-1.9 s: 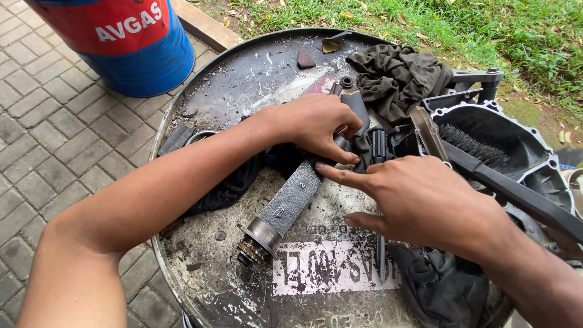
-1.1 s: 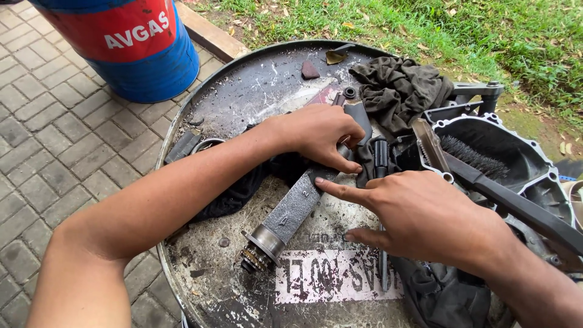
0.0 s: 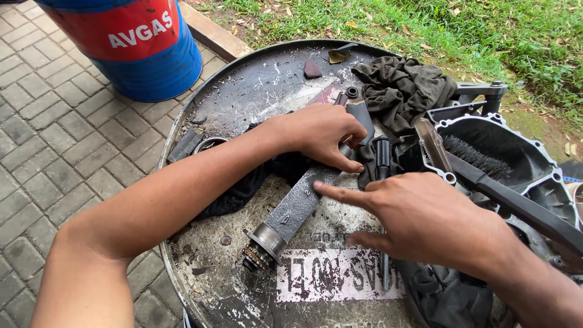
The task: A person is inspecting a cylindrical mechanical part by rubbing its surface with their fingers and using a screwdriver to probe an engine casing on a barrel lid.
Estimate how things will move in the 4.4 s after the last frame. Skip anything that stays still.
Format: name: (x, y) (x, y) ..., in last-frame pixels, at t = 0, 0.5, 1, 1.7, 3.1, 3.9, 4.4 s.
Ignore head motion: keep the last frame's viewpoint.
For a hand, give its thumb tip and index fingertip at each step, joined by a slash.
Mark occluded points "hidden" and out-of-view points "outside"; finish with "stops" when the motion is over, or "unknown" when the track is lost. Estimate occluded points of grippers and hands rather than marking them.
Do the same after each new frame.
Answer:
small dark sandpaper piece: (317, 183) (315, 186) (323, 178) (317, 183) (322, 179) (318, 185) (328, 170)
right hand: (349, 241)/(313, 184) (346, 254)/(313, 189) (350, 247)/(322, 179) (349, 246)/(314, 183) (347, 246)/(320, 180) (348, 256)/(315, 186) (356, 230)/(334, 175)

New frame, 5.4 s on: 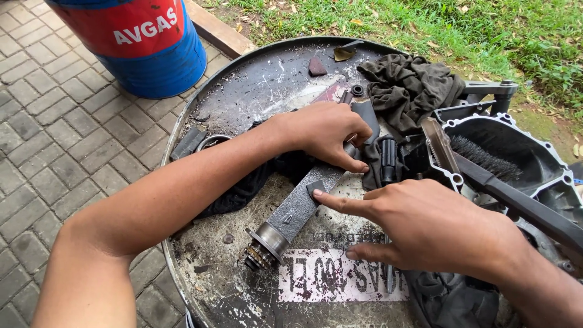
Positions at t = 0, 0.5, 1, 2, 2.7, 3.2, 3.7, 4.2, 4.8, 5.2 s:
small dark sandpaper piece: (315, 190) (326, 177) (328, 171) (318, 187) (324, 176) (318, 186) (319, 184) (328, 175) stops
left hand: (365, 171)/(347, 148) (363, 170)/(345, 150) (363, 170)/(346, 147) (365, 171)/(347, 148) (366, 170)/(347, 149) (365, 171)/(346, 149) (365, 170)/(346, 148) (366, 172)/(346, 148) (384, 164)/(346, 137) (367, 174)/(347, 150)
right hand: (347, 256)/(312, 194) (355, 241)/(325, 178) (357, 233)/(332, 175) (350, 258)/(316, 189) (354, 240)/(321, 175) (350, 250)/(315, 189) (348, 254)/(317, 188) (356, 239)/(329, 178) stops

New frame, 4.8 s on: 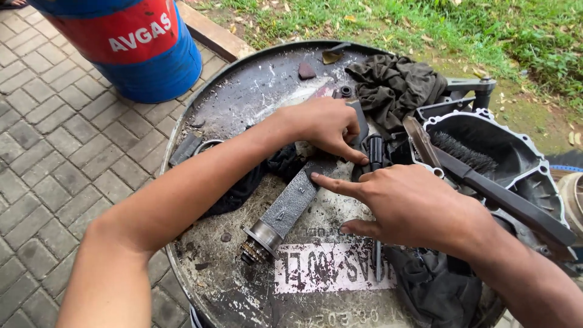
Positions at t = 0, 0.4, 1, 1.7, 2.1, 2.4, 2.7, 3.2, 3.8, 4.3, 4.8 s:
small dark sandpaper piece: (312, 173) (314, 171) (303, 181) (303, 185) (304, 183) (304, 185) (307, 188) (307, 188) (304, 186) (303, 185) (303, 180)
left hand: (368, 162)/(331, 138) (351, 172)/(332, 150) (336, 178)/(332, 147) (339, 179)/(330, 149) (341, 178)/(331, 149) stops
right hand: (343, 230)/(310, 172) (342, 232)/(313, 175) (339, 241)/(302, 183) (341, 242)/(303, 188) (342, 243)/(303, 184) (343, 240)/(304, 187) (345, 239)/(306, 190) (344, 237)/(306, 191) (340, 241)/(301, 187) (341, 242)/(301, 187) (344, 243)/(301, 180)

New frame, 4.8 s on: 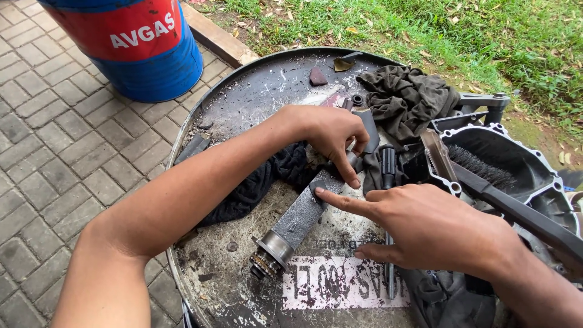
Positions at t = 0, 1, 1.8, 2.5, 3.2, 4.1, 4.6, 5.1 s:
small dark sandpaper piece: (317, 189) (322, 190) (333, 179) (326, 186) (333, 174) (339, 176) (340, 178) (333, 172)
left hand: (355, 188)/(348, 157) (356, 190)/(347, 158) (380, 173)/(349, 163) (379, 173)/(350, 160) stops
right hand: (358, 257)/(315, 189) (353, 255)/(319, 193) (356, 247)/(330, 177) (354, 249)/(323, 188) (359, 238)/(334, 175) (360, 233)/(344, 175) (358, 235)/(347, 175) (362, 237)/(343, 170)

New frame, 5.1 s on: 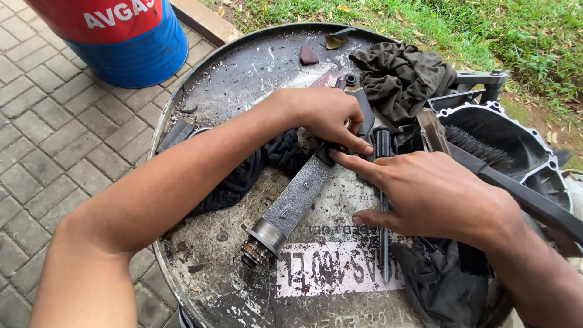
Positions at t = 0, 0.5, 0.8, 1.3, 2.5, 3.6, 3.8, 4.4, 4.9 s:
left hand: (371, 155)/(341, 140) (371, 154)/(342, 140) (372, 154)/(343, 139) (355, 153)/(337, 140) stops
right hand: (357, 220)/(337, 152) (357, 218)/(339, 153) (357, 216)/(339, 152) (343, 217)/(330, 151) (343, 204)/(326, 148) (342, 208)/(333, 159) (344, 209)/(338, 160) (348, 207)/(337, 160) (353, 205)/(333, 156)

